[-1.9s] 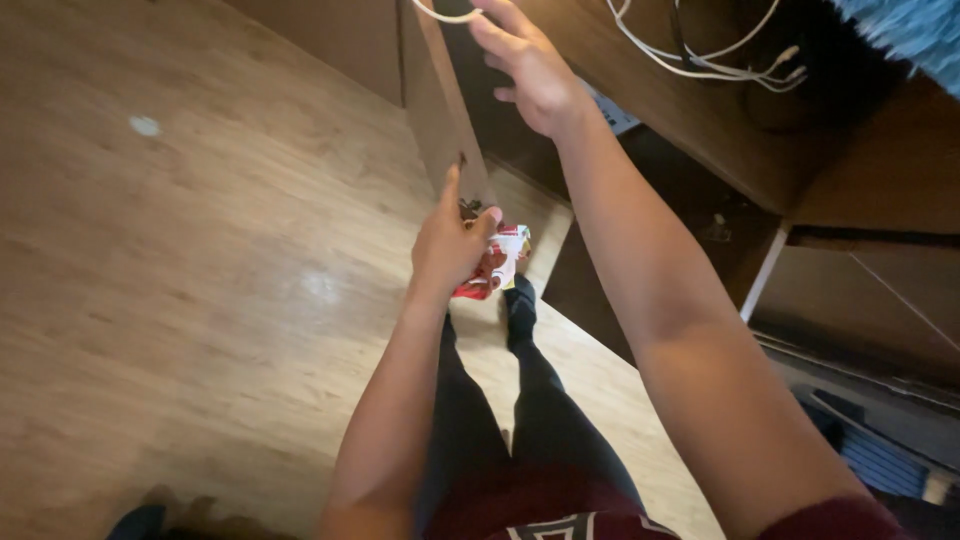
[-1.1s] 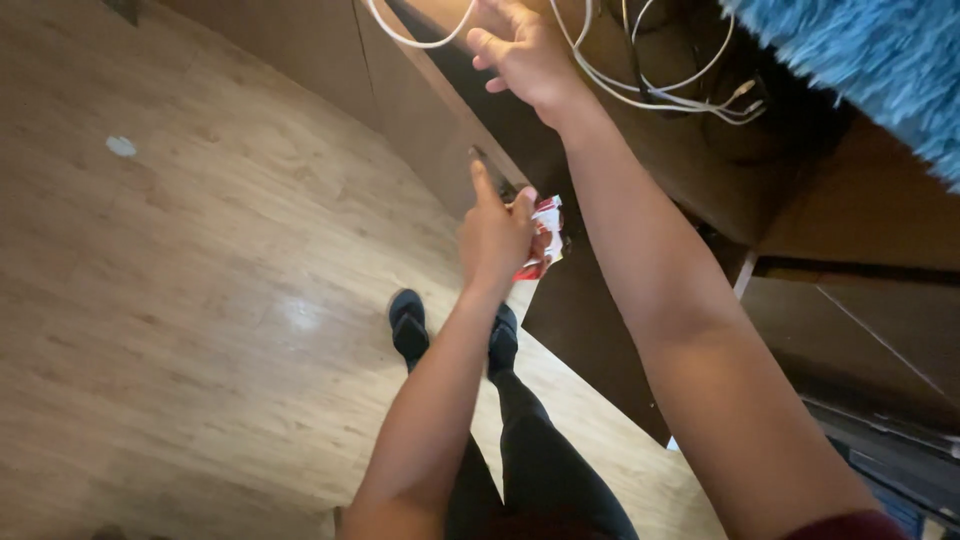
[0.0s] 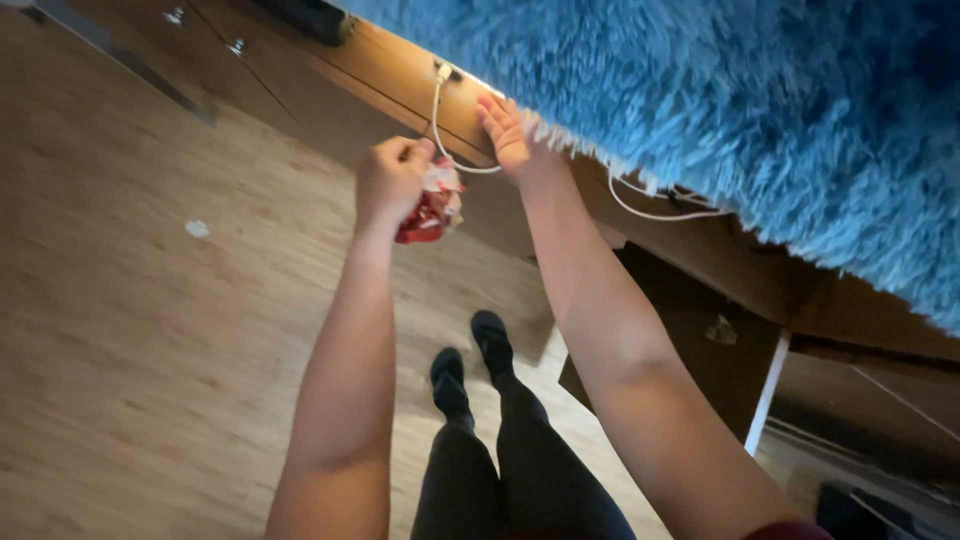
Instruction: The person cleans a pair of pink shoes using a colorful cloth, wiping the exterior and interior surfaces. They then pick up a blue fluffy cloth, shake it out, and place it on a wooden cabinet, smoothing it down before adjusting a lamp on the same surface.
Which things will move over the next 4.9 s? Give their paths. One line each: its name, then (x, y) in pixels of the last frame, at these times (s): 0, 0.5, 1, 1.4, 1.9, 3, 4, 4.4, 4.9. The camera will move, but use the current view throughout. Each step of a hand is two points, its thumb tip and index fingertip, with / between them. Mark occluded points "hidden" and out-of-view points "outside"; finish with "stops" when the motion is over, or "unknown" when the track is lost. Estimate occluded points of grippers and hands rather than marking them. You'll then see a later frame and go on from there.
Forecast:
red and white patterned cloth: (432, 207) (452, 204) (448, 255) (443, 315) (460, 353) (486, 275) (526, 410) (447, 392) (419, 351)
glowing oval lamp with white cord: (456, 84) (439, 82) (428, 107) (410, 150) (596, 78) outside hidden hidden hidden
brown wooden cabinet door: (693, 337) (693, 337) (693, 337) (693, 337) (693, 337) (693, 337) (593, 361) (548, 349) (536, 309)
left hand: (427, 147)/(425, 159) (446, 150)/(444, 142) (437, 199)/(442, 186) (433, 262)/(440, 237) (496, 275)/(514, 246) (488, 219)/(494, 201) (609, 421)/(574, 417) (518, 370)/(508, 383) (490, 302)/(468, 309)
right hand: (521, 108)/(503, 98) (537, 129)/(516, 117) (514, 140)/(518, 122) (517, 187)/(519, 155) (708, 191)/(712, 140) (809, 56)/(795, 28) (598, 268)/(581, 261) (576, 320)/(567, 314) (554, 314)/(560, 307)

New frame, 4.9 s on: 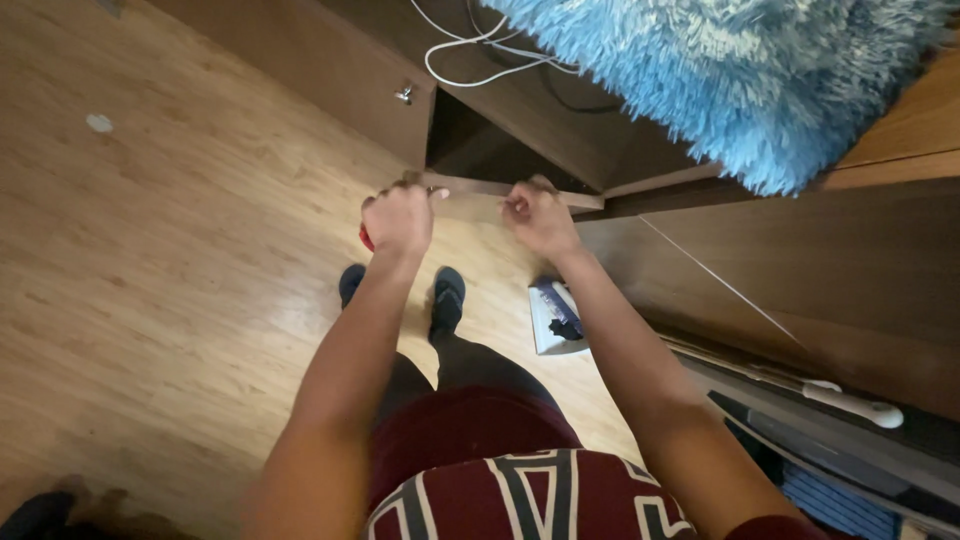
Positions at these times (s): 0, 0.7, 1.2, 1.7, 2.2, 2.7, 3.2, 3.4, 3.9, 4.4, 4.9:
red and white patterned cloth: (366, 235) (462, 221) (479, 203) (558, 153) (559, 175) (456, 136) (549, 131) (591, 148) (576, 218) (567, 264) (439, 240)
brown wooden cabinet door: (480, 198) (518, 189) (529, 179) (515, 181) (507, 164) stops
left hand: (440, 194)/(418, 200) (467, 163)/(458, 159) (464, 138)/(465, 130) (600, 191)/(601, 170) (590, 205)/(586, 173) (434, 108)/(443, 118) (586, 127)/(574, 84) (632, 162)/(617, 122) (548, 186)/(551, 182) (579, 208)/(567, 215) (443, 248)/(428, 230)
right hand: (502, 214)/(509, 208) (563, 215)/(543, 153) (587, 203)/(556, 161) (613, 127)/(608, 143) (608, 110)/(603, 131) (599, 119)/(601, 130) (604, 80)/(598, 109) (599, 76)/(579, 92) (584, 98)/(583, 96) (562, 111)/(567, 108) (500, 187)/(521, 142)

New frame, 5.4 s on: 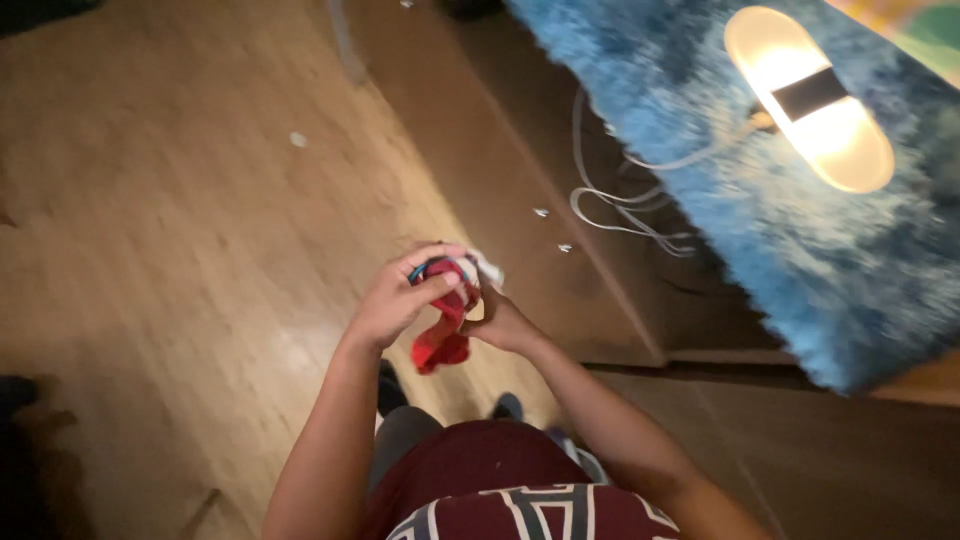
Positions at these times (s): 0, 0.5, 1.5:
red and white patterned cloth: (450, 307) (433, 320) (326, 190)
left hand: (453, 286)/(459, 255) (419, 336)/(401, 260) (254, 184)/(276, 142)
right hand: (455, 334)/(455, 283) (439, 321)/(443, 314) (378, 223)/(377, 219)

